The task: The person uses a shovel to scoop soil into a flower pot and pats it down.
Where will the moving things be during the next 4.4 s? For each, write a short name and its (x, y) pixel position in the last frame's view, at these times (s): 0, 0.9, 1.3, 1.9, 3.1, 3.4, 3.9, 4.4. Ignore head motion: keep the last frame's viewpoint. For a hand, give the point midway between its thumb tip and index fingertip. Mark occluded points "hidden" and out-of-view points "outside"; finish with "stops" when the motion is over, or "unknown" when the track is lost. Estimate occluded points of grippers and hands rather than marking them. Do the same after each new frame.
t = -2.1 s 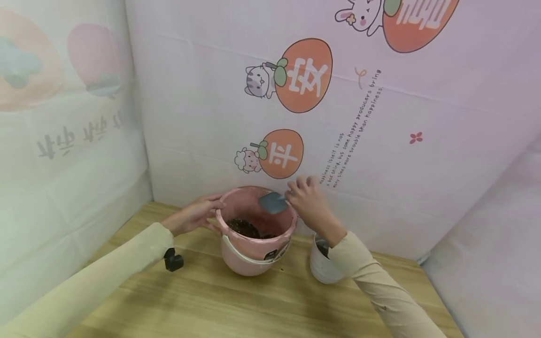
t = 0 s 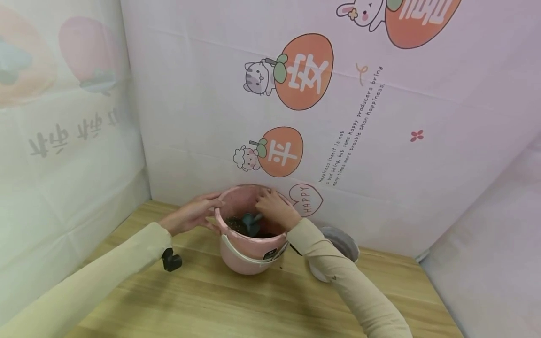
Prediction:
small blue shovel: (253, 223) (252, 225) (251, 224) (252, 225) (254, 224) (257, 219) (257, 215) (265, 209)
right hand: (265, 216) (260, 222) (261, 225) (264, 226) (265, 227) (274, 219) (275, 214) (282, 212)

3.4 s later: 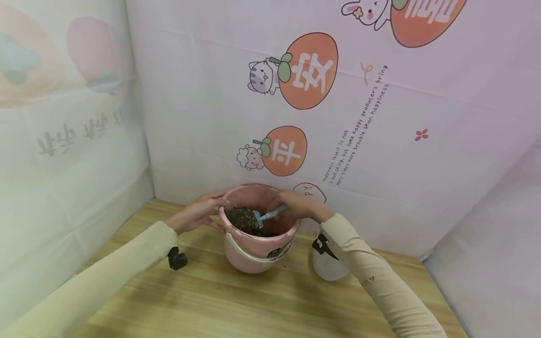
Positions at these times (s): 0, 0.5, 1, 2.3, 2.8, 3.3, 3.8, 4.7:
small blue shovel: (261, 218) (261, 214) (269, 208) (290, 203) (308, 199) (328, 203) (342, 213) (357, 233)
right hand: (278, 218) (279, 213) (286, 211) (306, 207) (325, 205) (346, 209) (359, 219) (375, 237)

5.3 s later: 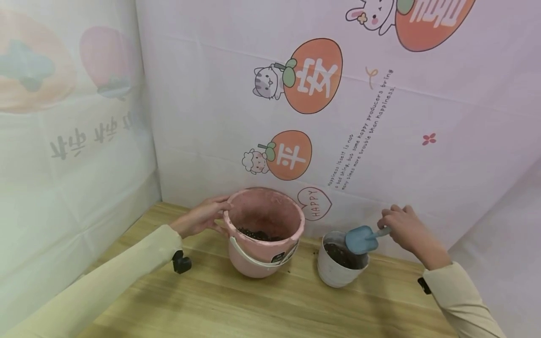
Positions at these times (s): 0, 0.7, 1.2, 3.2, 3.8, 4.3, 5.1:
small blue shovel: (367, 238) (361, 230) (347, 208) (267, 224) (265, 225) (263, 226) (261, 228)
right hand: (390, 234) (385, 226) (373, 205) (279, 210) (275, 214) unknown

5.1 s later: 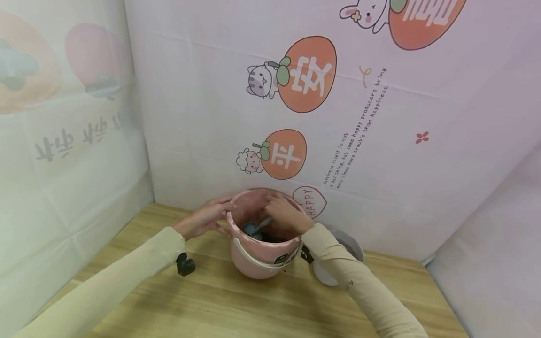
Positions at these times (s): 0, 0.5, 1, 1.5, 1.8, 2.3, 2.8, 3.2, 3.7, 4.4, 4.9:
small blue shovel: (256, 228) (257, 230) (258, 232) (260, 232) (262, 231) (263, 231) (264, 230) (264, 224) (269, 218) (276, 210) (283, 209)
right hand: (264, 227) (266, 228) (270, 230) (269, 231) (271, 234) (274, 232) (276, 229) (282, 225) (286, 218) (290, 211) (299, 211)

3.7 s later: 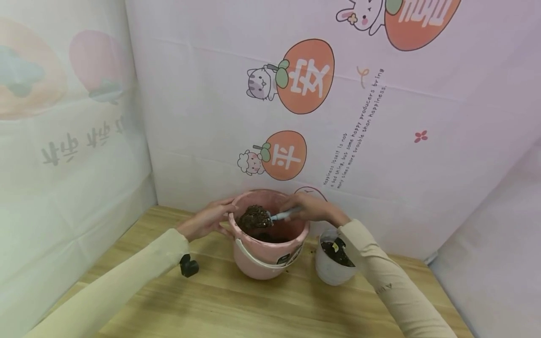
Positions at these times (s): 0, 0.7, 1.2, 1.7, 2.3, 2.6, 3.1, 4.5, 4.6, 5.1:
small blue shovel: (270, 219) (277, 211) (284, 209) (301, 206) (329, 205) (343, 211) (356, 233) (355, 220) (351, 217) (331, 201)
right hand: (287, 219) (291, 211) (300, 211) (316, 210) (344, 210) (359, 216) (372, 234) (377, 214) (376, 213) (356, 199)

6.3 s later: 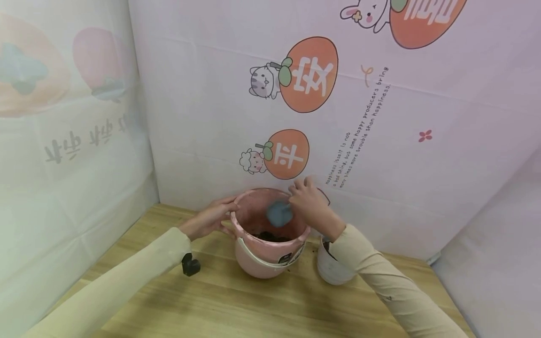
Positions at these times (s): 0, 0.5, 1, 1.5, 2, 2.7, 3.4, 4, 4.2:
small blue shovel: (282, 211) (283, 226) (282, 232) (280, 233) (279, 234) (272, 234) (272, 230) (275, 219) (280, 212)
right hand: (300, 202) (293, 204) (291, 218) (290, 229) (287, 231) (283, 233) (285, 229) (292, 217) (296, 213)

